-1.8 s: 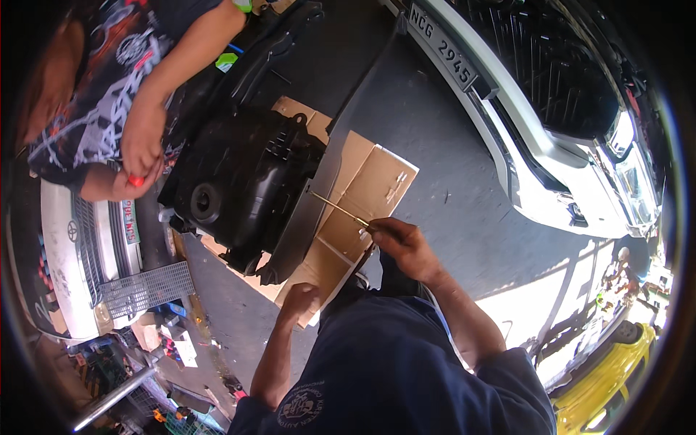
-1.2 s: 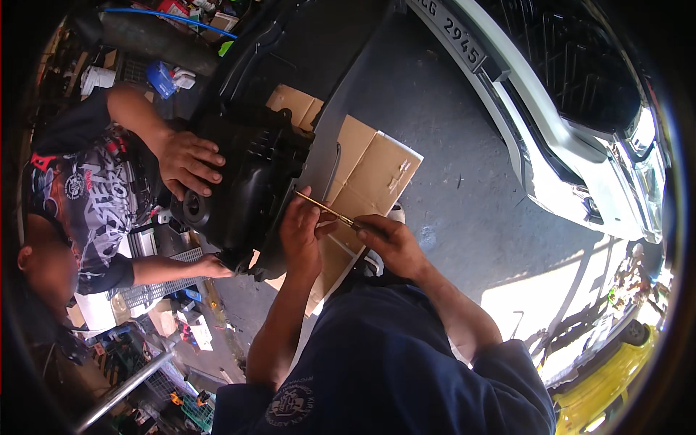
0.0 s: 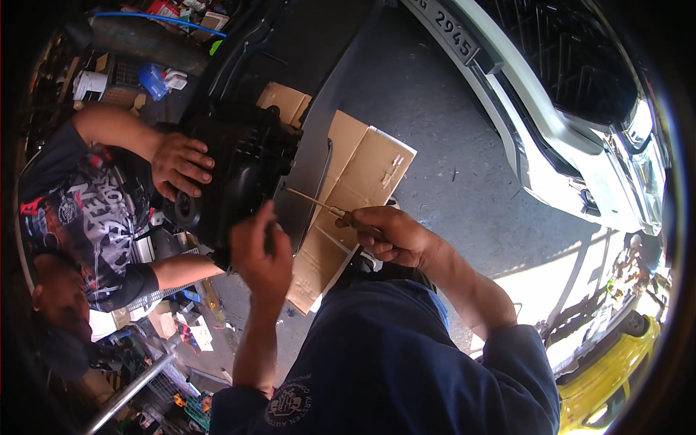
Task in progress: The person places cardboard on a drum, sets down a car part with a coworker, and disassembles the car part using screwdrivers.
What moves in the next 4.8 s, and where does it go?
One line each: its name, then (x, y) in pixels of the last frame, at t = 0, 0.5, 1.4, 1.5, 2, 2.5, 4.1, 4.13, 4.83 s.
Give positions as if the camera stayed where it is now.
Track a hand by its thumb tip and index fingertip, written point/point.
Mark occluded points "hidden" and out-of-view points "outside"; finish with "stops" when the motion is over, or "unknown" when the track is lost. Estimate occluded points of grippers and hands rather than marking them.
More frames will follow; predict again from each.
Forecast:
wooden-handled screwdriver: (338, 213) (335, 221) (341, 210) (344, 209) (346, 212) (341, 210) (360, 197) (360, 197) (418, 193)
left hand: (279, 224)/(270, 198) (276, 217)/(271, 197) (279, 215)/(273, 195) (294, 221)/(285, 201) (315, 195)/(327, 192) (309, 194)/(320, 186) (306, 183)/(315, 169) (302, 182)/(311, 168) (321, 211)/(339, 204)
right hand: (359, 218)/(345, 226) (353, 227)/(340, 224) (364, 205)/(353, 203) (362, 214)/(349, 214) (372, 208)/(359, 218) (357, 227)/(351, 221) (380, 219)/(376, 199) (381, 219)/(377, 199) (436, 210)/(429, 191)

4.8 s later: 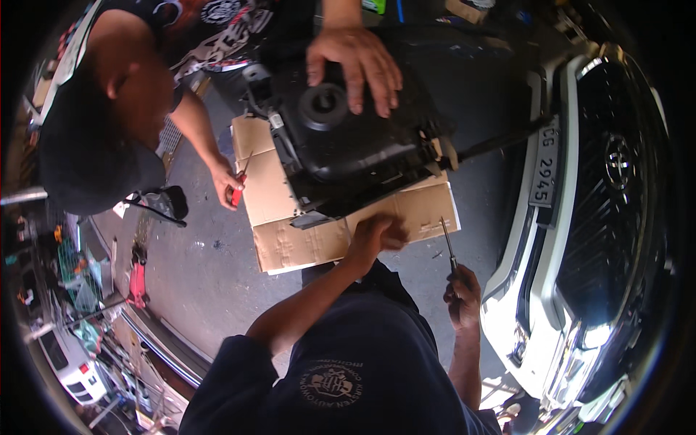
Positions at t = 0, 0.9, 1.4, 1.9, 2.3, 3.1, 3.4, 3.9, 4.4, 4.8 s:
wooden-handled screwdriver: (452, 261) (407, 275) (372, 273) (336, 271) (309, 273) (237, 206) (266, 231) (278, 254) (280, 244) (280, 243)
left hand: (384, 213)/(397, 219) (298, 218)/(293, 214) (295, 247)/(291, 238) (277, 235)/(279, 227) (294, 261)/(292, 243) (248, 170)/(259, 162) (260, 165)/(270, 139) (261, 130)/(270, 80) (267, 113)/(282, 86) (264, 114)/(277, 84)
right hand: (456, 282)/(458, 266) (414, 289)/(414, 280) (369, 280)/(371, 281) (339, 278)/(341, 273) (315, 284)/(315, 278) (226, 225)/(239, 216) (253, 243)/(264, 240) (266, 259)/(278, 261) (268, 250)/(276, 251) (270, 248)/(280, 248)

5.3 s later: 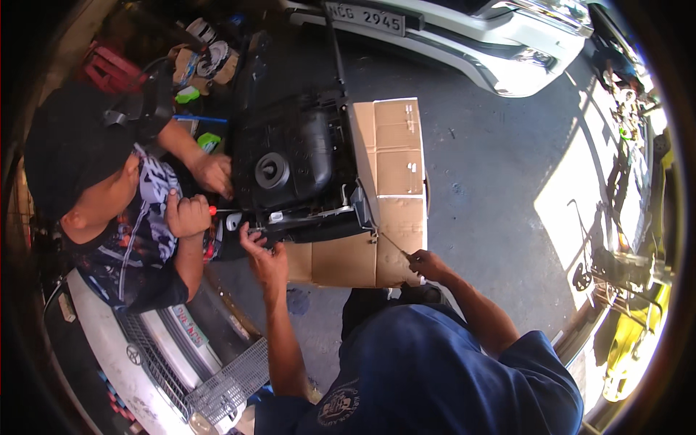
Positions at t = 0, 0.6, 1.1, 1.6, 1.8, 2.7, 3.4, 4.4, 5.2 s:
wooden-handled screwdriver: (407, 256) (421, 252) (411, 265) (408, 266) (409, 266) (412, 267) (406, 274) (389, 282) (388, 284)
left hand: (276, 242)/(246, 221) (285, 239)/(254, 223) (288, 243)/(260, 225) (290, 243)/(264, 224) (289, 241)/(268, 220) (289, 242)/(270, 218) (286, 235)/(267, 212) (290, 233)/(273, 207) (283, 237)/(267, 211)
right hand: (410, 266)/(411, 259) (426, 265)/(428, 262) (412, 278)/(414, 272) (410, 278)/(413, 270) (411, 279)/(413, 272) (413, 279)/(416, 273) (409, 283)/(411, 280) (393, 293)/(398, 285) (392, 291)/(396, 285)

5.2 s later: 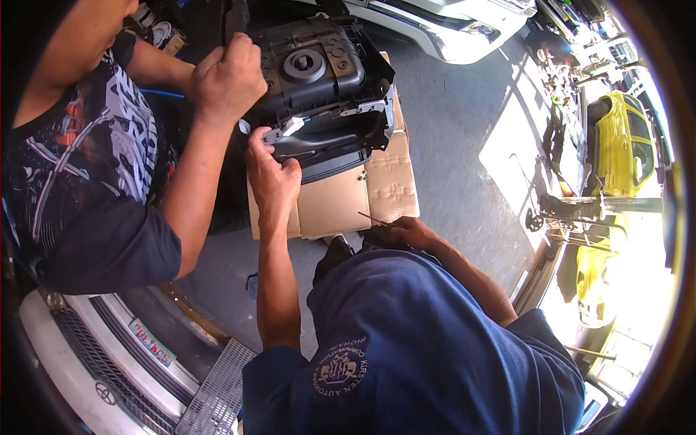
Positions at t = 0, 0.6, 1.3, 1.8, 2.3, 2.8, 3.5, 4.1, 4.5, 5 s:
wooden-handled screwdriver: (385, 224) (384, 221) (412, 189) (420, 100) (396, 18) (342, 4) (361, 16) (354, 28) (367, 36) (368, 40)
long dark side panel of the car console: (376, 61) (376, 61) (376, 61) (376, 61) (361, 47) (366, 51) (367, 66) (368, 71) (376, 74) (379, 76)
left hand: (285, 162)/(267, 130) (284, 166)/(268, 130) (312, 170)/(274, 151) (407, 134)/(383, 109) (399, 114)/(368, 109) (390, 107)/(382, 114) (389, 95)/(384, 105) (387, 86)/(383, 98) (387, 81)/(392, 98) (392, 82)/(396, 97)
right hand: (393, 229)/(392, 225) (388, 226)/(389, 222) (422, 194)/(418, 194) (438, 109)/(432, 100) (420, 17)/(407, 4) outside outside/(349, 18) outside/(350, 29) (350, 17)/(366, 46) (354, 23)/(366, 48)

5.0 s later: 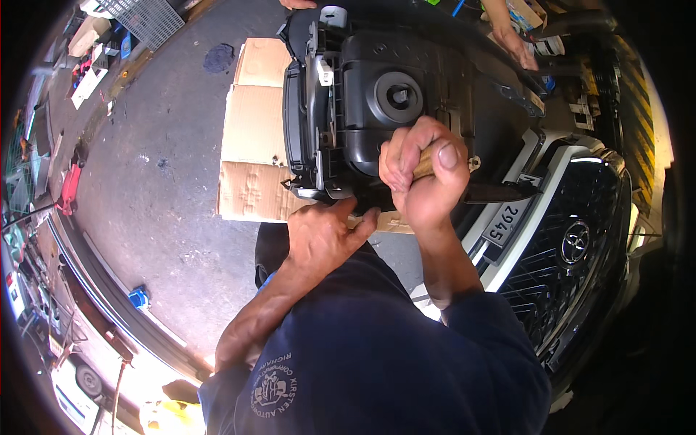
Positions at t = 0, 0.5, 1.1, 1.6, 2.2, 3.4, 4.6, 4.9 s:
wooden-handled screwdriver: (420, 165) (416, 147) (409, 154) (506, 271) (369, 240) (385, 232) stops
long dark side panel of the car console: (381, 198) (385, 202) (391, 202) (404, 201) (426, 220) (448, 220) (436, 209) (444, 213)
left hand: (370, 214)/(349, 213) (371, 221)/(356, 217) (372, 235)/(362, 222) (366, 234)/(362, 221) (348, 234)/(350, 214) (377, 201)/(371, 187) (378, 196)/(370, 189) (379, 191)/(371, 197)
right hand: (450, 141)/(410, 165) (412, 110)/(413, 137) (440, 87)/(438, 123) (510, 277)/(504, 264) (369, 250)/(373, 237) (387, 257)/(380, 241) (383, 245)/(383, 233) (387, 248)/(370, 241)

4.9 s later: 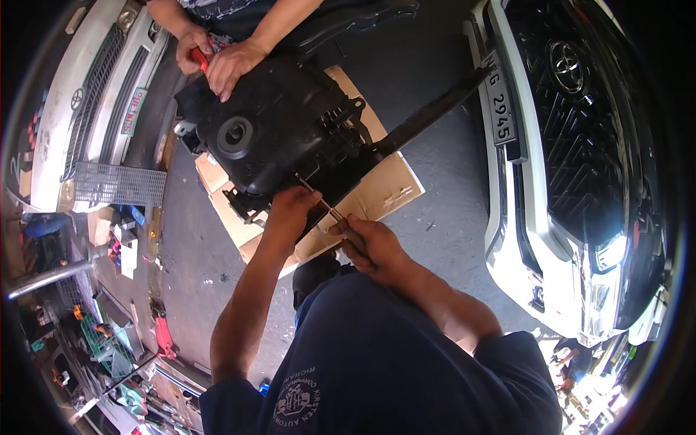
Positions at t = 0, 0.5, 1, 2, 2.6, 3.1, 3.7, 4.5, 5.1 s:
long dark side panel of the car console: (359, 169) (356, 172) (350, 168) (348, 164) (347, 164) (348, 167) (343, 167) (351, 161) (354, 158)
left hand: (317, 193)/(320, 201) (321, 192)/(321, 200) (321, 181)/(327, 184) (313, 178)/(321, 180) (317, 179)/(323, 184) (314, 182)/(321, 188) (294, 188)/(287, 169) (288, 186)/(284, 169) (289, 184)/(283, 172)
right hand: (348, 230)/(335, 234) (353, 240)/(341, 242) (360, 218)/(348, 220) (351, 228)/(357, 209) (346, 227)/(351, 213) (350, 228)/(349, 215) (349, 232)/(348, 216) (338, 223)/(332, 213) (348, 232)/(346, 209)

